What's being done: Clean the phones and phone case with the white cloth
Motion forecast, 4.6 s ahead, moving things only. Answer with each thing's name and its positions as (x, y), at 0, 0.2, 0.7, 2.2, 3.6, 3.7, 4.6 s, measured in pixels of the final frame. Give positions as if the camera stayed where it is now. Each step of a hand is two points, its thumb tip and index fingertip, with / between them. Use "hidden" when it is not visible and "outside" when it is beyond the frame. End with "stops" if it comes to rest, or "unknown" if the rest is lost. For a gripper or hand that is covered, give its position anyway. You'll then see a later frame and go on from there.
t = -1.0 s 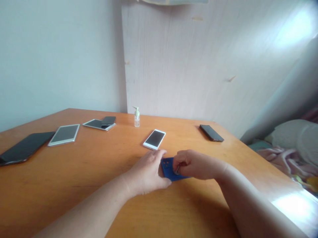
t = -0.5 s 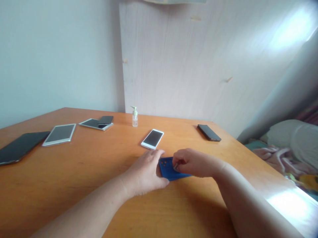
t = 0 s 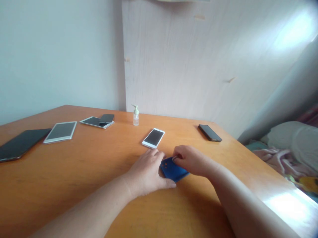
small white cloth: (174, 158) (174, 159) (172, 160) hidden (188, 164) (191, 163) (186, 160)
right hand: (179, 158)/(178, 160) (185, 155)/(185, 157) (178, 160)/(178, 161) (187, 156)/(187, 157) (197, 167)/(191, 168) (197, 167)/(191, 168) (191, 163)/(186, 163)

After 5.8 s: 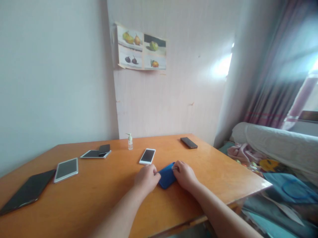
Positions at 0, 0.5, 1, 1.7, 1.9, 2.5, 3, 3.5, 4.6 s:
blue phone case: (167, 177) (162, 178) (162, 198) (159, 199) (161, 197) (160, 199) stops
small white cloth: (174, 167) (177, 178) (175, 182) (172, 186) (158, 202) (167, 192) (163, 196) (166, 192) hidden
left hand: (155, 175)/(155, 176) (151, 181)/(152, 177) (151, 207)/(151, 195) (150, 208)/(151, 205) (149, 208)/(151, 207) (150, 208)/(152, 207) (149, 208)/(152, 206) stops
right hand: (176, 170)/(175, 170) (178, 178)/(178, 180) (176, 182)/(172, 179) (171, 189)/(169, 192) (165, 201)/(161, 203) (167, 197)/(163, 199) (167, 196)/(161, 197) (172, 194)/(165, 190) (171, 184)/(166, 187)

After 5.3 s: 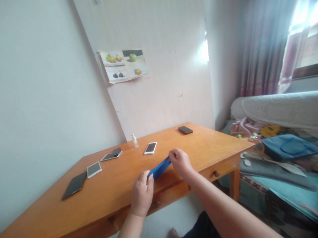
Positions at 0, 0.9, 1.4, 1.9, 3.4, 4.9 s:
left hand: (151, 176)/(152, 175) (151, 177)/(153, 175) (151, 177)/(152, 175) (151, 176)/(152, 175) (150, 175)/(151, 174) (152, 172)/(147, 163)
right hand: (170, 157)/(168, 159) (158, 168)/(156, 171) (166, 160)/(163, 163) (169, 156)/(167, 159) (164, 156)/(163, 158) (170, 156)/(168, 156)

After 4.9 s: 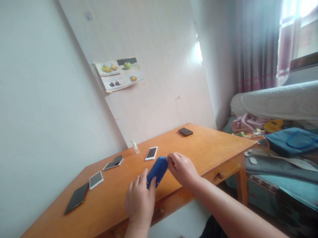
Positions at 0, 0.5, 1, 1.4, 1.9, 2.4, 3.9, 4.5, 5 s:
blue phone case: (157, 173) (154, 176) (151, 182) (151, 182) (153, 182) (151, 188) (154, 222) (163, 228) (164, 227)
small white cloth: (167, 159) (162, 165) (152, 177) (154, 174) (156, 171) (151, 181) (155, 208) (173, 196) (169, 205)
left hand: (153, 179)/(147, 171) (150, 178)/(150, 175) (150, 185)/(152, 184) (151, 185)/(152, 182) (151, 186)/(152, 183) (151, 189)/(153, 186) (152, 226)/(156, 215) (146, 220)/(148, 213) (146, 220)/(147, 209)
right hand: (170, 161)/(168, 162) (163, 166)/(160, 169) (156, 177)/(155, 180) (157, 175)/(157, 180) (158, 174)/(158, 179) (157, 179)/(157, 184) (162, 209)/(164, 219) (172, 186)/(173, 194) (169, 214)/(169, 217)

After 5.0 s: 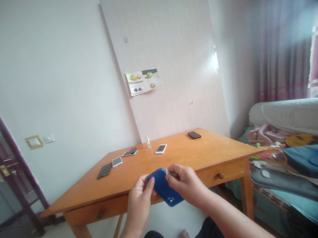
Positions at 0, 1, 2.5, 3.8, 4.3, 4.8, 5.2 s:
blue phone case: (164, 188) (168, 175) (164, 179) (163, 179) (166, 179) (160, 184) (161, 182)
small white cloth: (169, 173) (159, 177) (165, 173) (163, 174) (159, 178) (165, 172) (179, 163)
left hand: (153, 180)/(154, 176) (155, 183)/(156, 181) (156, 185)/(156, 182) (155, 185)/(156, 183) (154, 188)/(155, 185) (152, 186)/(153, 184) (148, 183)/(147, 182)
right hand: (168, 177)/(168, 180) (166, 185)/(158, 176) (171, 182)/(163, 172) (167, 183)/(159, 174) (163, 187)/(156, 178) (168, 180)/(162, 173) (180, 163)/(176, 162)

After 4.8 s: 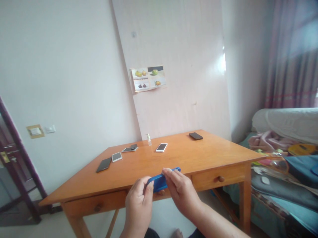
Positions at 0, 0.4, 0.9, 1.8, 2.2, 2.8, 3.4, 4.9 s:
blue phone case: (160, 181) (162, 179) (159, 176) (164, 183) (163, 182) (163, 186) (163, 189) (162, 170)
small white cloth: (166, 170) (180, 162) (175, 169) hidden hidden (170, 172) (169, 174) (189, 159)
left hand: (152, 183)/(153, 181) (148, 180)/(147, 179) (146, 178)/(147, 181) (159, 184)/(160, 184) (160, 185)/(161, 184) (160, 185)/(162, 186) (160, 185)/(162, 186) (158, 158)/(155, 164)
right hand: (169, 178)/(163, 171) (181, 162)/(177, 161) (178, 169)/(174, 168) (176, 178)/(170, 173) (173, 180)/(166, 172) (171, 183)/(163, 174) (170, 183)/(162, 174) (189, 154)/(187, 155)

